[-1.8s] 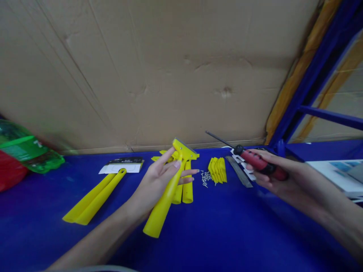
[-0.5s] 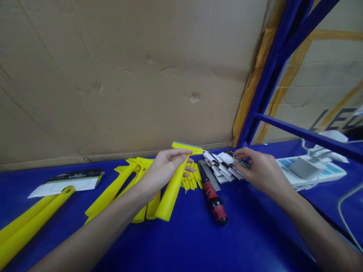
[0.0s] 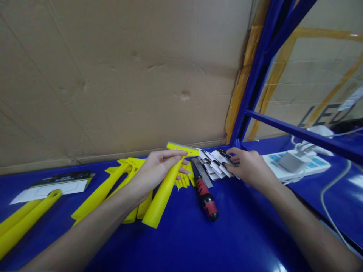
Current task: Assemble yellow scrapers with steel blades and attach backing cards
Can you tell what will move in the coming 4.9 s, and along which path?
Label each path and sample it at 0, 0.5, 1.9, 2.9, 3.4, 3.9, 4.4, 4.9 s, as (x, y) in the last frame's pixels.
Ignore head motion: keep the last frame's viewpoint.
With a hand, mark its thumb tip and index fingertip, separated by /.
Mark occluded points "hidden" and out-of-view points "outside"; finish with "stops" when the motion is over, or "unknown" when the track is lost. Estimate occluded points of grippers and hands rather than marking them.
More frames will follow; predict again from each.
assembled yellow scraper: (168, 184) (163, 180) (155, 142) (174, 146) (179, 157) (188, 178) (161, 158) (113, 177)
black and white backing card: (228, 159) (238, 144) (208, 168) (200, 157) (195, 158) (190, 150) (193, 116) (168, 145)
left hand: (183, 157)/(189, 153) (176, 150)/(182, 146) (153, 129)/(153, 125) (154, 132)/(137, 121) (163, 157)/(159, 157) (156, 135)/(161, 140) (170, 162)/(173, 165) (109, 191)/(118, 174)
right hand: (230, 162)/(225, 154) (238, 145)/(233, 138) (202, 168)/(207, 164) (181, 167)/(190, 154) (179, 169)/(185, 156) (168, 151)/(176, 146) (170, 110)/(168, 111) (127, 139)/(148, 136)

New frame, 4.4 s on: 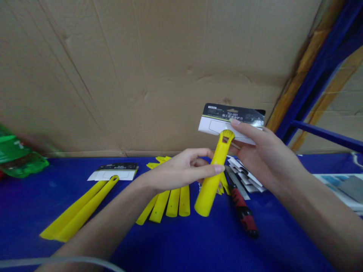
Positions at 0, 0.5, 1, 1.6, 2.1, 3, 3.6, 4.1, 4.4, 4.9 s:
assembled yellow scraper: (217, 162) (162, 174) (90, 187) (93, 210) (88, 204) stops
black and white backing card: (232, 123) (200, 149) (141, 157) (131, 170) (115, 170) stops
yellow scraper handle: hidden hidden hidden hidden (172, 197) (188, 191) (189, 192) (190, 183) (190, 182) (188, 180)
left hand: (226, 168)/(226, 170) (169, 184)/(174, 170) (101, 187)/(116, 172) (105, 199)/(115, 179) (137, 176)/(139, 182) (193, 181)/(191, 174) (194, 180)/(193, 171) (201, 170)/(196, 160) (201, 173)/(196, 161) (198, 172)/(195, 160)
right hand: (228, 118)/(223, 119) (189, 142)/(201, 141) (133, 151)/(135, 153) (127, 170)/(129, 162) (162, 168)/(162, 167) (232, 170)/(229, 171) (243, 177)/(237, 178) (226, 180)/(227, 173) (239, 182)/(237, 184) (242, 182)/(238, 184)

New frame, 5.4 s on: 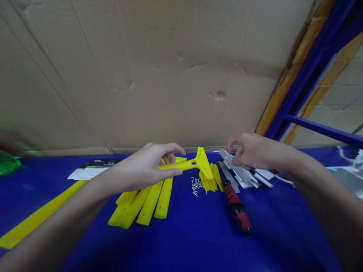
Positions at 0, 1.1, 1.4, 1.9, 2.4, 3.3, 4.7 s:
yellow scraper handle: (179, 166) (174, 165) (174, 167) (176, 171) (176, 172) (177, 172) (176, 178)
steel scraper blade: (228, 159) (206, 158) (204, 160) (203, 162) (202, 165) (202, 172) (201, 176)
left hand: (183, 171)/(184, 157) (175, 170)/(179, 162) (174, 173)/(179, 164) (178, 177)/(181, 167) (181, 177)/(181, 168) (180, 175)/(201, 179) (178, 182)/(198, 174)
right hand: (235, 164)/(227, 158) (199, 163)/(205, 151) (194, 161)/(207, 159) (191, 160)/(205, 158) (190, 161)/(199, 155) (189, 169)/(205, 159) (219, 174)/(216, 170)

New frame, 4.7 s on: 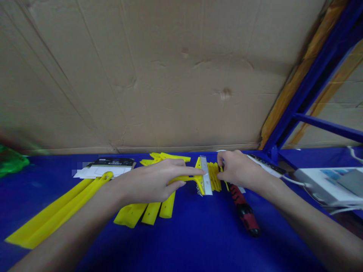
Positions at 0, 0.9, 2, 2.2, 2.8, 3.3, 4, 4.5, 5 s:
yellow scraper handle: (181, 178) (180, 174) (180, 172) (181, 172) (181, 173) (181, 174) (160, 179) (161, 184) (167, 189)
steel scraper blade: (206, 175) (204, 172) (208, 170) (207, 169) (209, 169) (210, 170) (188, 176) (188, 184) (197, 193)
yellow clamp plate: (221, 172) (225, 152) (202, 170) (202, 169) (203, 168) (203, 170) (183, 176) (182, 182) (190, 190)
small silver screw: hidden hidden hidden hidden hidden hidden hidden (198, 192) (190, 174)
left hand: (183, 182)/(203, 174) (181, 179)/(200, 169) (182, 177)/(194, 165) (182, 176)/(194, 163) (186, 178)/(197, 167) (185, 177)/(199, 168) (167, 181)/(178, 177) (166, 188)/(179, 184) (174, 192)/(186, 188)
right hand: (224, 173)/(220, 170) (219, 152)/(224, 151) (198, 172)/(205, 159) (195, 172)/(200, 168) (196, 169)/(205, 172) (197, 175)/(203, 173) (208, 184)/(207, 184) (206, 191)/(202, 195) (194, 171)/(199, 182)

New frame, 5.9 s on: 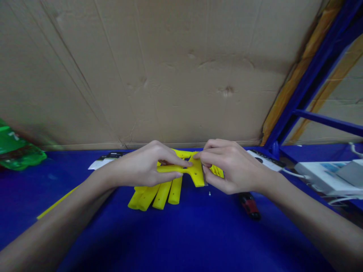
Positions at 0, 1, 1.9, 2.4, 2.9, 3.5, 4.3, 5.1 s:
yellow scraper handle: (173, 169) (169, 169) (169, 172) (171, 168) (171, 167) (182, 167) stops
steel scraper blade: hidden (195, 170) (194, 172) (194, 162) (195, 160) (206, 164) stops
yellow clamp plate: (196, 171) (189, 169) (189, 172) (189, 168) (190, 165) (200, 164) stops
small silver screw: (194, 157) (187, 159) (187, 161) (187, 157) (187, 155) (197, 152) hidden hidden
small silver screw: hidden hidden (201, 175) (189, 170) (191, 168) (200, 171) stops
left hand: (182, 174)/(195, 169) (176, 173)/(186, 170) (175, 175)/(186, 173) (177, 172)/(189, 169) (178, 170)/(189, 167) (183, 169)/(198, 167) (185, 170)/(195, 174) (182, 170)/(205, 161)
right hand: (205, 168)/(204, 173) (207, 163)/(215, 166) (208, 176)/(211, 175) (197, 170)/(204, 179) (199, 163)/(210, 164) (191, 166)/(203, 167) stops

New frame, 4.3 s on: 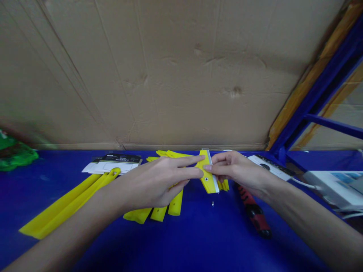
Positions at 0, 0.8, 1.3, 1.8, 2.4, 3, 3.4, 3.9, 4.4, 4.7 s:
steel scraper blade: (213, 172) (213, 172) (213, 173) (214, 173) (215, 174) (215, 174) (215, 171) (215, 172) (216, 172) (214, 154)
yellow clamp plate: (206, 172) (206, 173) (207, 174) (207, 174) (208, 174) (208, 174) (208, 171) (208, 172) (209, 172) (211, 159)
left hand: (187, 179)/(199, 184) (185, 178)/(211, 170) (186, 180)/(207, 166) (187, 182)/(211, 164) (187, 183)/(208, 161) (186, 183)/(210, 153) (181, 178)/(207, 176) (180, 179)/(207, 181) (179, 180)/(206, 182) (195, 176)/(212, 165)
right hand: (197, 173)/(208, 174) (196, 174)/(209, 174) (199, 173)/(210, 174) (199, 175)/(209, 173) (201, 174)/(211, 173) (201, 173)/(211, 172) (202, 171)/(209, 171) (201, 172)/(209, 172) (202, 173)/(209, 172) (219, 159)/(221, 162)

